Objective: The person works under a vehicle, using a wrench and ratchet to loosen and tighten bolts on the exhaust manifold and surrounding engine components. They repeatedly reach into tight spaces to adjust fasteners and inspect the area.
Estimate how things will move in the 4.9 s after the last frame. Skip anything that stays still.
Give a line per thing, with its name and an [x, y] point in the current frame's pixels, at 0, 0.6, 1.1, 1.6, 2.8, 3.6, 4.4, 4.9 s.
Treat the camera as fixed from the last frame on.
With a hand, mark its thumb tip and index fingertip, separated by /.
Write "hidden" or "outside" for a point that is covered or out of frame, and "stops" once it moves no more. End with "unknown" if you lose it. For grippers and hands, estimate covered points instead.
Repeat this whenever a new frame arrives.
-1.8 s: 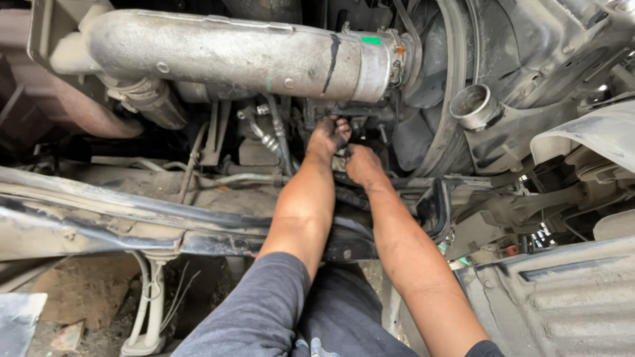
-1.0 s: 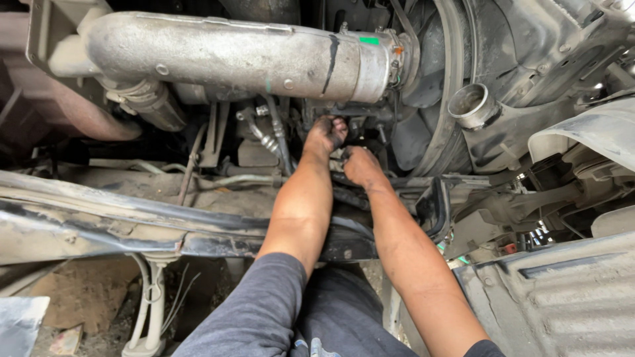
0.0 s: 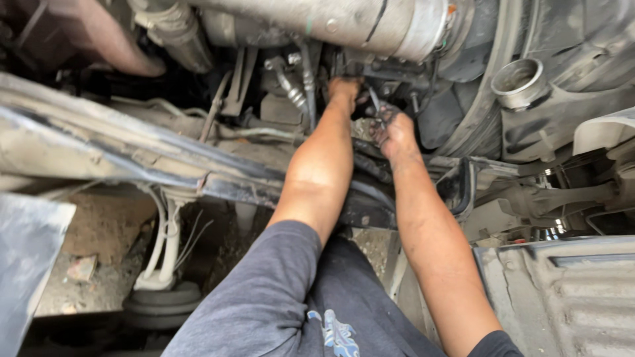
silver combination wrench: [375, 100] [361, 101] [368, 99] [390, 96] [393, 97] [394, 95] [390, 95] [362, 98]
left hand: [363, 73]/[359, 72] [352, 60]/[372, 65] [358, 57]/[373, 63] [357, 52]/[374, 64] [360, 49]/[377, 67] [360, 43]/[380, 63] [362, 51]/[380, 62] [362, 55]/[376, 65]
right hand: [383, 108]/[377, 104] [358, 113]/[357, 110] [365, 110]/[365, 107] [398, 113]/[394, 114] [402, 108]/[396, 110] [407, 109]/[399, 112] [397, 110]/[393, 110] [361, 115]/[353, 115]

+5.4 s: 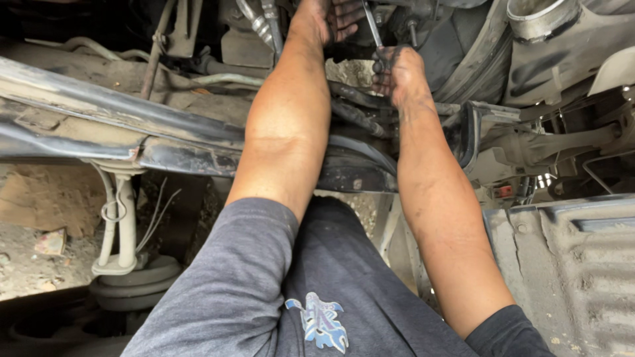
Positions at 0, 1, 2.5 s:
silver combination wrench: [374, 30] [366, 30] [355, 30]
right hand: [384, 49]/[378, 55] [372, 52]/[363, 57] [361, 46]/[352, 49]

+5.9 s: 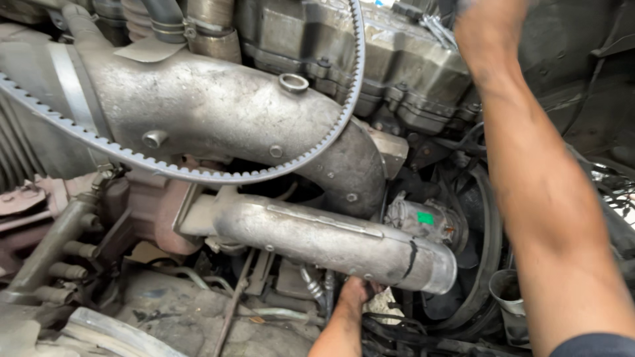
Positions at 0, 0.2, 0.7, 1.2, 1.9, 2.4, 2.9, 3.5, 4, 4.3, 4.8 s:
dark ratchet handle: hidden [538, 119] [563, 301] [514, 308] outside outside outside outside outside outside outside
steel socket extension bar: hidden [607, 24] [556, 215] [474, 228] [488, 309] [515, 293] [522, 297] [517, 298] [521, 301] [517, 296] [514, 292]
small dark socket: hidden [533, 90] [524, 305] [468, 291] [437, 274] [453, 286] [470, 303] [470, 316] [469, 310] [451, 291] [458, 299]
left hand: [374, 250]/[386, 253] [374, 245]/[385, 249] [433, 334]/[418, 326] [466, 301]/[472, 293] [428, 280]/[434, 255] [445, 288]/[466, 273] [475, 306]/[476, 282] [472, 305]/[458, 294] [472, 287]/[473, 291] [450, 276]/[449, 259] [461, 278]/[464, 271]
right hand: outside [575, 87]/[544, 86] [571, 326]/[539, 302] [526, 334]/[514, 300] [525, 353]/[543, 326] outside/[547, 324] outside/[552, 329] outside/[549, 332] outside/[553, 329] outside/[547, 325] outside/[544, 322]

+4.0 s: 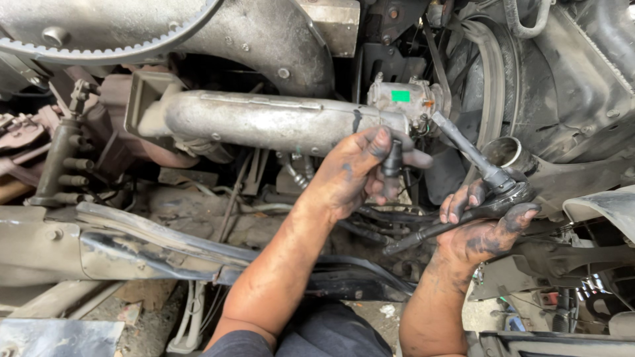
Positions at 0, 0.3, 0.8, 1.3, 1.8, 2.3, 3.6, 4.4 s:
dark ratchet handle: [456, 220] [456, 219] [457, 213] [447, 213] [486, 214] [465, 190] [435, 183] [488, 228]
steel socket extension bar: [471, 152] [469, 148] [469, 146] [438, 151] [522, 135] hidden hidden hidden
small dark socket: [392, 159] [384, 148] [384, 151] hidden hidden hidden hidden hidden
left hand: [383, 132]/[406, 143] [372, 130]/[390, 119] [378, 126]/[397, 126] [428, 134]/[430, 169] [546, 120]/[524, 151] outside outside [543, 204]/[523, 187]
right hand: [539, 219]/[506, 175] [537, 215]/[501, 172] [548, 212]/[499, 170] [485, 207]/[480, 172] [534, 235]/[549, 199] [537, 185]/[517, 155] [491, 175]/[492, 143] [554, 219]/[552, 168]

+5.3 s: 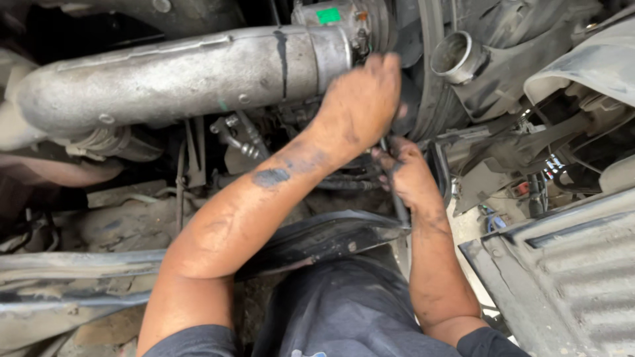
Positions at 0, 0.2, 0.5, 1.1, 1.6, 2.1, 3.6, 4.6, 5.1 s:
dark ratchet handle: [391, 174] [363, 164] [346, 155] [338, 152] [339, 150] [337, 152] [350, 145] [337, 134] [336, 151]
left hand: [400, 114]/[383, 76] [346, 154]/[335, 146] [293, 123]/[286, 123] [304, 113]/[307, 108] [314, 116]/[321, 112] [308, 115]/[314, 114] [308, 108]/[320, 110] [319, 116]/[311, 104] [317, 123]/[309, 126]
right hand: [375, 152]/[370, 146] [356, 167]/[361, 170] [335, 145]/[332, 151] [323, 138]/[326, 144] [324, 137]/[327, 142] [323, 136]/[323, 139] [340, 142]/[338, 136] [332, 137]/[330, 126] [316, 155]/[321, 146]

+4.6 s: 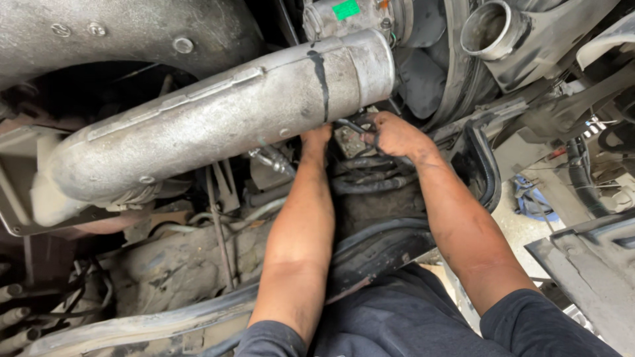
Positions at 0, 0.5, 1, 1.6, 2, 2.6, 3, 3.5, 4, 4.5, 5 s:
dark ratchet handle: [365, 134] [365, 151] [386, 146] [387, 143] [383, 145] [382, 121] [379, 119] [381, 118] [381, 119] [368, 131] [397, 121]
left hand: [338, 113]/[327, 101] [340, 123]/[330, 126] [340, 119]/[337, 132] [342, 118]/[342, 125] [332, 114]/[335, 118] [333, 111]/[327, 98] [330, 113]/[325, 104] [327, 109]/[322, 99] [316, 99]/[314, 88] [323, 106]/[319, 95] [330, 99]/[330, 97]
right hand: [361, 138]/[356, 126] [346, 158]/[349, 148] [343, 149]/[358, 144] [347, 147]/[362, 141] [347, 143]/[358, 136] [380, 103]/[372, 106] [375, 104]/[366, 107] [380, 102]/[370, 112] [378, 102]/[370, 113] [354, 117]/[350, 125] [392, 97]/[388, 95]

